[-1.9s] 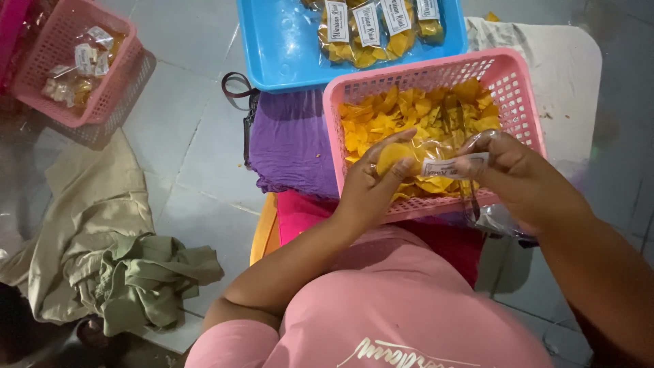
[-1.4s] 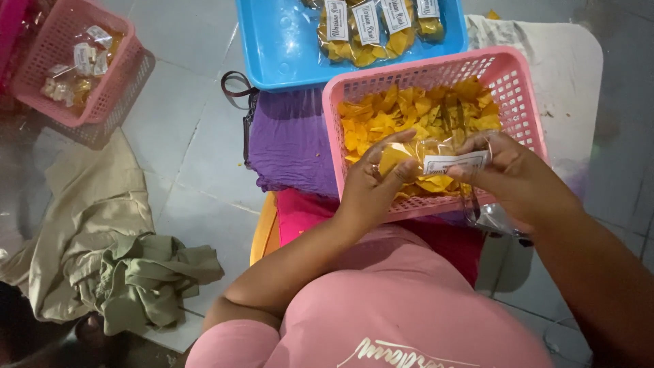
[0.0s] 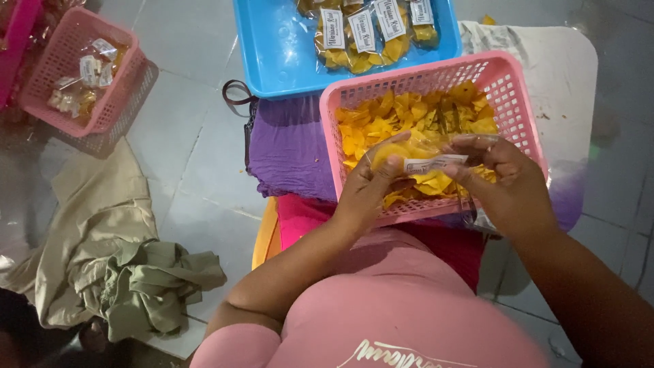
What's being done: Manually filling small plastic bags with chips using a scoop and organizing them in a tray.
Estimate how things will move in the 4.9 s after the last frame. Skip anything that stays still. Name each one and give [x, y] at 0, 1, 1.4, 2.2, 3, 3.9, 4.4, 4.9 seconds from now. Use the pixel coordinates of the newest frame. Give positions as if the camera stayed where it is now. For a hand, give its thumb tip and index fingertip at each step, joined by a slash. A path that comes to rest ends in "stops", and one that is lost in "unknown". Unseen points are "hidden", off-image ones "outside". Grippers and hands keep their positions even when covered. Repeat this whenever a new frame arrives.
small labeled bag of chips: [424, 156] [435, 163] [457, 167] [450, 179] [440, 175] [442, 159] [307, 27] [274, 4]
left hand: [393, 158]/[404, 140] [406, 175]/[411, 142] [410, 170]/[415, 137] [431, 159]/[428, 155] [435, 161]/[440, 139] [422, 121]/[418, 126] [285, 1]/[285, 7] outside
right hand: [456, 173]/[462, 156] [481, 174]/[478, 159] [505, 175]/[513, 165] [490, 164]/[527, 140] [476, 172]/[471, 151] [456, 158]/[451, 112] [567, 179]/[572, 154] [556, 191]/[560, 170]

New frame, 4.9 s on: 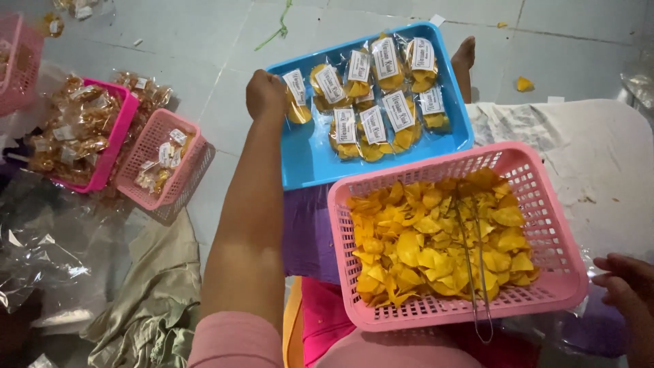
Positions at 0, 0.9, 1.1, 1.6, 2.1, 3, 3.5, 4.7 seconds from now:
empty clear plastic bag: hidden hidden hidden hidden [538, 285] [542, 293] [541, 299] [607, 365]
left hand: [273, 78]/[275, 84] [317, 77]/[312, 57] [390, 244]/[389, 209] outside/[565, 362] [486, 354]/[520, 329] [491, 351]/[516, 320] [496, 353]/[520, 320] outside
right hand: [613, 285]/[617, 258] [585, 308]/[603, 293] [571, 310]/[598, 285] [584, 311]/[585, 298] [532, 310]/[561, 297] [546, 307]/[552, 296] [550, 313]/[566, 308] outside

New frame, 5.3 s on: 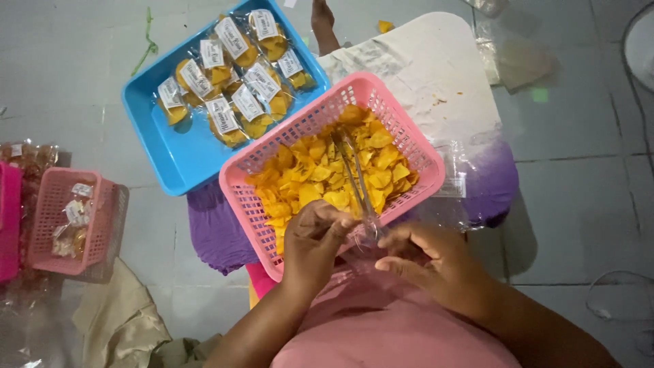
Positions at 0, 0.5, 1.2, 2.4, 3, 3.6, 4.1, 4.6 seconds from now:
empty clear plastic bag: [366, 240] [362, 262] [363, 237] [344, 239] [348, 198] [330, 210] [304, 216] [317, 214]
left hand: [350, 225]/[339, 225] [366, 260]/[352, 252] [345, 245]/[348, 238] [317, 229]/[317, 238] [318, 223]/[325, 197] [310, 217]/[300, 226] [274, 215]/[286, 196] [282, 220]/[268, 161]
right hand: [385, 271]/[385, 248] [393, 267]/[388, 223] [378, 265]/[373, 227] [384, 255]/[372, 243] [368, 219]/[356, 202] [383, 227]/[371, 220] [356, 239]/[335, 211] [353, 248]/[334, 200]

